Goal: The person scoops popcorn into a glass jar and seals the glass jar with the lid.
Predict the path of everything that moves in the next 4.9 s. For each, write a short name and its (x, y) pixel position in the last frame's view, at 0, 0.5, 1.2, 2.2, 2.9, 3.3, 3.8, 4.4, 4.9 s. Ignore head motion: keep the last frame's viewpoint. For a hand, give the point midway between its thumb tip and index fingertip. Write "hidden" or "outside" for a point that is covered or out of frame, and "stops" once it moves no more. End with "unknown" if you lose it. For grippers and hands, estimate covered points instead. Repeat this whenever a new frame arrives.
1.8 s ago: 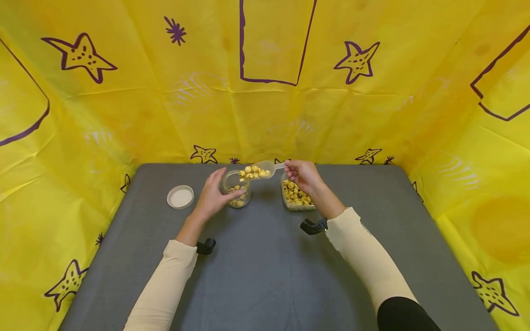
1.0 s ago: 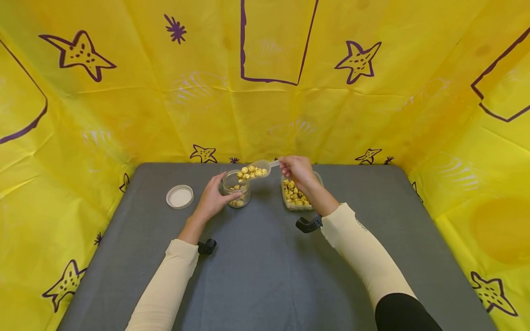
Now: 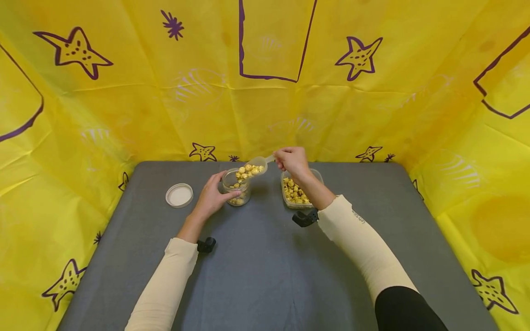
translucent plastic scoop: (256, 167) (254, 167) (250, 168) (251, 167) (260, 158) (280, 152) (302, 155) (318, 172) (319, 180)
left hand: (229, 181) (229, 182) (230, 181) (229, 182) (233, 174) (242, 168) (262, 171) (282, 187) (284, 194)
right hand: (271, 154) (268, 153) (261, 155) (262, 151) (277, 144) (300, 140) (321, 142) (333, 157) (322, 168)

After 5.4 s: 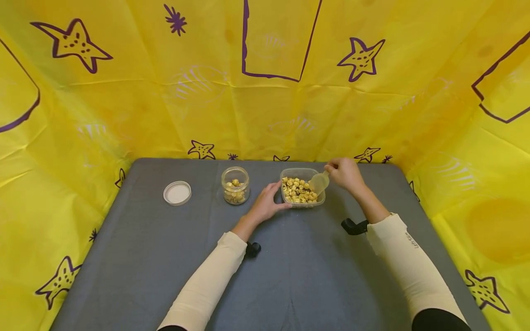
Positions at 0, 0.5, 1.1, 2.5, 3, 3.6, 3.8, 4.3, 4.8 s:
translucent plastic scoop: (320, 182) (315, 183) (315, 186) (312, 191) stops
right hand: (324, 167) (315, 172) (326, 174) (325, 187) (323, 186) (326, 187) (324, 187) (326, 186) (328, 188)

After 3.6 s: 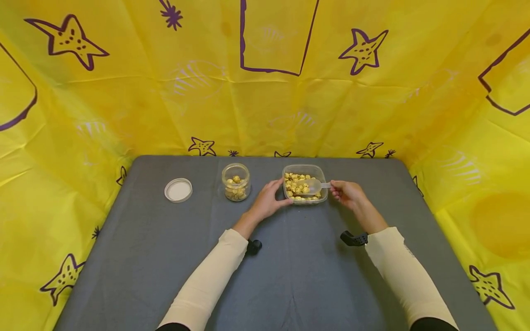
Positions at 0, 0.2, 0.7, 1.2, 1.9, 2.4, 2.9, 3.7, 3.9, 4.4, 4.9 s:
translucent plastic scoop: (313, 186) (310, 187) (311, 185) (312, 186) (317, 183) (317, 181) (317, 175) (310, 163) (303, 159) (286, 156) (267, 155)
right hand: (328, 184) (325, 184) (327, 183) (330, 185) (337, 183) (338, 180) (339, 173) (334, 158) (327, 153) (308, 148) (288, 147)

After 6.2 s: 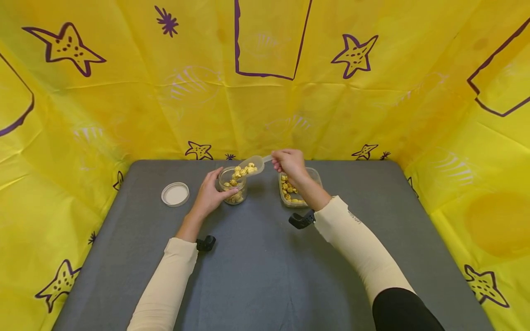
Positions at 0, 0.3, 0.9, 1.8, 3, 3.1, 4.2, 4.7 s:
translucent plastic scoop: (253, 166) (250, 167) (245, 168) (248, 164) (291, 156) (296, 157) (316, 174) (313, 177)
left hand: (226, 178) (226, 179) (226, 179) (226, 179) (241, 168) (246, 167) (281, 188) (283, 191)
right hand: (268, 154) (264, 153) (257, 155) (259, 148) (311, 142) (316, 145) (326, 166) (318, 172)

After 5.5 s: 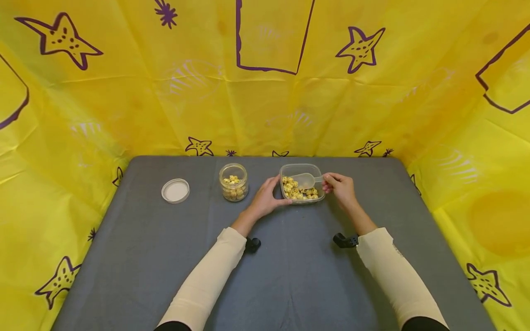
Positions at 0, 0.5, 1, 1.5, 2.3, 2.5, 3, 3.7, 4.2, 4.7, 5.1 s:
right hand: (323, 176) (323, 180) (326, 177) (323, 181) (325, 184) (329, 177) (323, 181) (324, 182) (324, 184) (325, 185) (330, 184)

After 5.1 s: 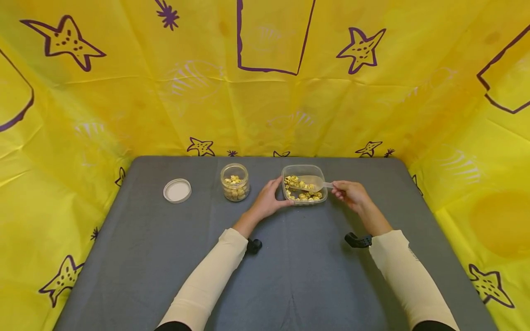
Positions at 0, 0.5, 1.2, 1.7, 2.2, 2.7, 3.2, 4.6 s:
translucent plastic scoop: (312, 184) (315, 181) (317, 175) (315, 169) (310, 162) (299, 158) (281, 157) (255, 163)
left hand: (286, 189) (286, 189) (284, 186) (282, 179) (276, 172) (258, 165) (241, 163) (227, 176)
right hand: (331, 185) (335, 180) (337, 174) (338, 167) (334, 160) (322, 154) (304, 151) (270, 153)

